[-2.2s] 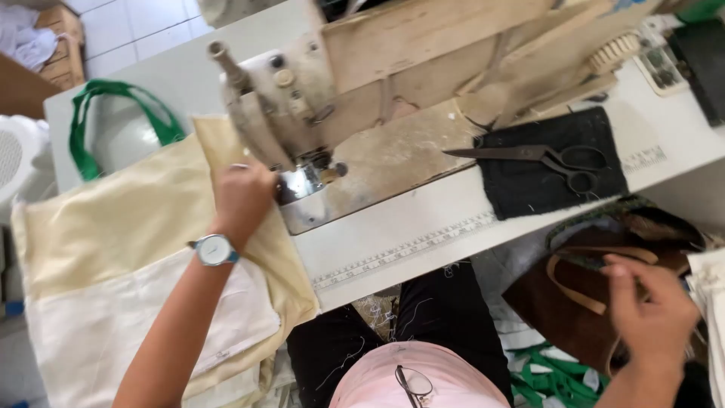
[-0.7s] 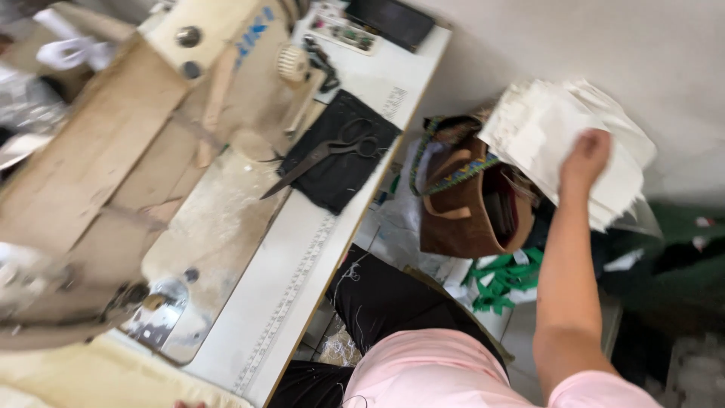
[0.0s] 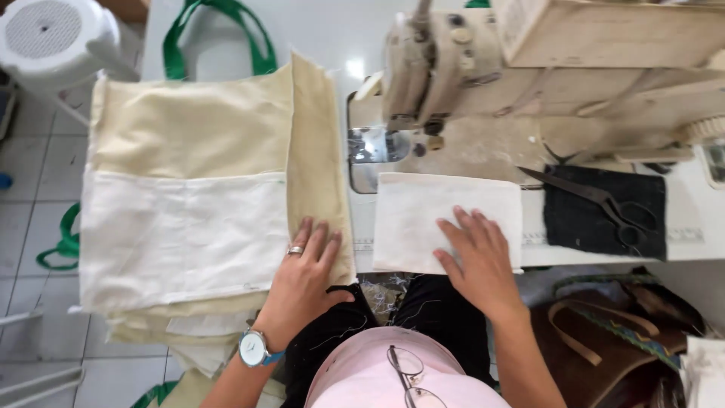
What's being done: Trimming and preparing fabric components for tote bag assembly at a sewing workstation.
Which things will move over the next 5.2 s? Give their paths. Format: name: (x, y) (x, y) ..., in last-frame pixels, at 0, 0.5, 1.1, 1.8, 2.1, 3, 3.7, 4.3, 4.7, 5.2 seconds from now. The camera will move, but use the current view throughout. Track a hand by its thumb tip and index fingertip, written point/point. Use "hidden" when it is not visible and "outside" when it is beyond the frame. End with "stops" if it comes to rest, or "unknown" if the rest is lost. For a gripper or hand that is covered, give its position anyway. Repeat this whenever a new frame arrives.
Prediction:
cream tote bag with white pocket and green handles: (213, 181) (174, 190) (213, 188) (223, 189) (225, 189) (230, 185) (225, 183) (227, 185) (225, 184) (220, 185)
white rectangular fabric panel: (449, 222) (352, 217) (355, 184) (359, 181) (359, 181) (363, 192) (352, 174) (353, 181) (354, 186) (354, 193)
left hand: (353, 301)/(338, 233) (261, 250)/(268, 218) (338, 226)/(333, 210) (352, 240)/(355, 237) (357, 249)/(359, 241) (360, 241)/(371, 233) (349, 236)/(353, 229) (353, 238)/(359, 234) (352, 238)/(355, 234) (348, 240)/(352, 232)
right hand: (438, 252)/(440, 223) (348, 249)/(341, 219) (348, 241)/(350, 225) (370, 233)/(369, 230) (372, 241)/(363, 231) (382, 247)/(383, 246) (346, 238)/(337, 208) (367, 243)/(370, 240) (368, 247)/(363, 239) (368, 246)/(362, 237)

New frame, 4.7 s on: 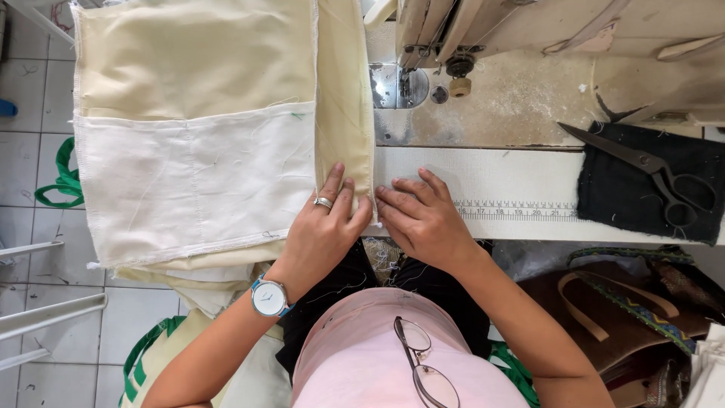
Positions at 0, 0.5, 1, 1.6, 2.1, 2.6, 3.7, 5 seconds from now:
cream tote bag with white pocket and green handles: (224, 116) (218, 116) (217, 112) (223, 116) (226, 115) (225, 116) (229, 113) (256, 90)
left hand: (362, 203)/(366, 199) (358, 204)/(364, 197) (354, 202)/(361, 194) (364, 215)/(377, 206) (377, 234)/(374, 205) (362, 97)/(320, 62) (362, 89)/(333, 77) (377, 75)/(389, 71)
right hand: (379, 216)/(375, 206) (379, 215)/(374, 204) (375, 216)/(379, 208) (383, 219)/(381, 210) (393, 213)/(373, 203) (392, 212)/(375, 206) (398, 133)/(380, 107) (423, 135)/(405, 118)

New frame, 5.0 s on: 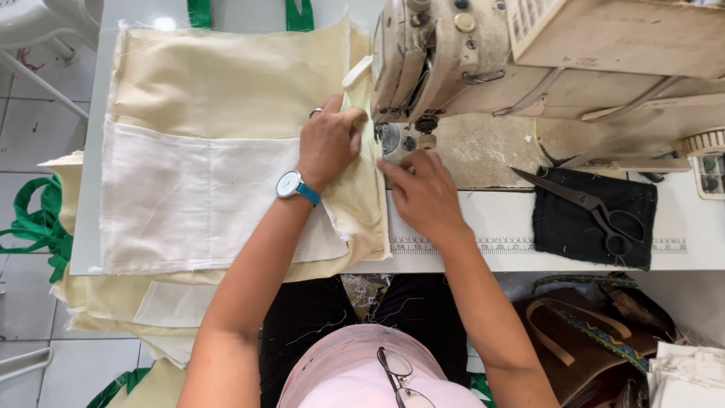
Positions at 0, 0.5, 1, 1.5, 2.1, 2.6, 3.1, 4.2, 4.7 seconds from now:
cream tote bag with white pocket and green handles: (241, 141) (243, 137) (244, 138) (246, 139) (252, 145) (254, 144) (247, 135) (246, 132) (242, 111)
left hand: (353, 127)/(364, 123) (350, 125)/(360, 122) (347, 125)/(350, 125) (365, 227)/(362, 216) (375, 250)/(382, 245) (383, 247)/(379, 248) (380, 272)/(376, 239) (364, 260)/(371, 238) (365, 233)/(375, 212)
right hand: (397, 180)/(380, 166) (640, 158)/(635, 156) (617, 175)/(630, 161) (418, 245)/(413, 236) (424, 246)/(418, 241) (392, 258)/(393, 239) (394, 246)/(390, 227) (395, 243)/(384, 238) (398, 222)/(377, 207)

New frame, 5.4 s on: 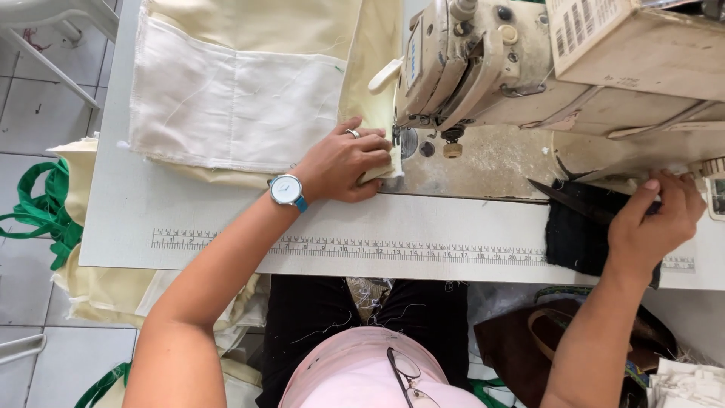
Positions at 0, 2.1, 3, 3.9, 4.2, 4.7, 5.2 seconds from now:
cream tote bag with white pocket and green handles: (267, 57) (177, 115) (165, 117) (170, 117) (145, 150) (156, 158) (154, 156)
large black scissors: (602, 215) (602, 215) (521, 263) (359, 240) (394, 259) (394, 278) (368, 283)
left hand: (380, 183)/(380, 167) (338, 202)/(323, 168) (327, 190)/(314, 183) (328, 192)/(318, 183) (289, 238)/(252, 256) (297, 190)/(309, 157) (283, 164)/(284, 166)

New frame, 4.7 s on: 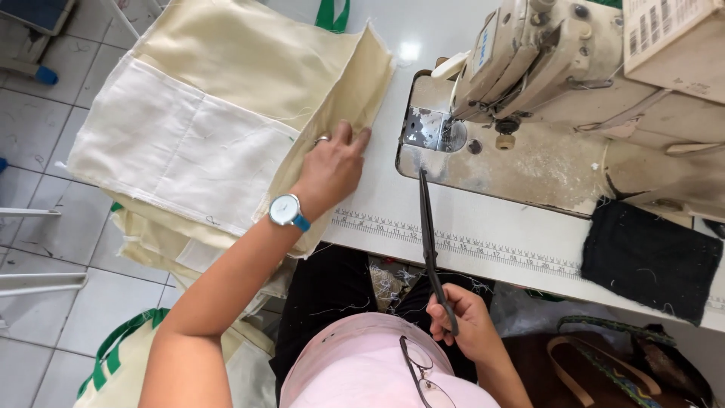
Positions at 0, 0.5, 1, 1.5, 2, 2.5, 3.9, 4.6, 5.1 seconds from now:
cream tote bag with white pocket and green handles: (232, 110) (229, 109) (231, 107) (229, 109) (229, 109) (229, 109) (299, 177) (310, 179) (313, 179)
white rectangular fabric panel: hidden hidden hidden hidden hidden hidden (391, 247) (447, 268) (447, 268)
large black scissors: (429, 252) (412, 253) (371, 223) (514, 242) (638, 224) (627, 220) stops
left hand: (349, 159)/(365, 130) (339, 134)/(340, 135) (342, 134)/(339, 139) (389, 213)/(364, 215) (439, 141)/(432, 145) (389, 140)/(387, 135) (364, 182)/(372, 187) (412, 203)/(411, 207) (425, 225)/(422, 227)
right hand: (430, 305)/(432, 312) (408, 296)/(409, 307) (389, 245)/(377, 265) (517, 304)/(511, 292) (635, 272)/(643, 270) (627, 272)/(642, 268) (423, 212)/(425, 206) (594, 226)/(625, 203) (522, 255)/(524, 234)

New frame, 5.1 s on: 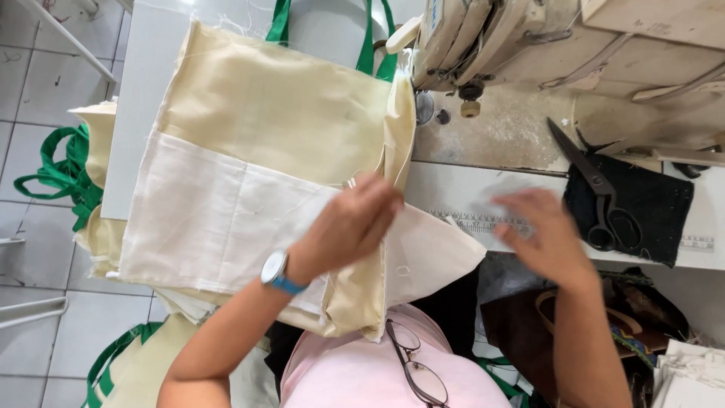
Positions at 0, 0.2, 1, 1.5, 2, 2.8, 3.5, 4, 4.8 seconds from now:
cream tote bag with white pocket and green handles: (274, 173) (260, 169) (236, 167) (241, 165) (239, 162) (234, 148) (237, 148) (240, 153) (242, 152)
white rectangular fabric panel: (426, 252) (418, 245) (450, 228) (449, 214) stops
large black scissors: (600, 187) (600, 187) (600, 187) (600, 187) (600, 187) (600, 187) (600, 187) (600, 187) (530, 220)
left hand: (396, 208)/(395, 211) (366, 178)/(365, 141) (374, 206)/(381, 163) (374, 183)/(382, 167) (377, 193)/(387, 165) (369, 165)/(377, 144) (373, 162)/(379, 143) (380, 184)/(384, 172) (370, 271)/(370, 270)
right hand: (501, 223)/(501, 202) (435, 239)/(437, 231) (487, 207)/(474, 212) (528, 219)/(522, 194) (446, 220)/(449, 210) (454, 252)/(458, 245) (383, 282)/(383, 257) (569, 210)/(573, 207) (535, 231)/(531, 209)

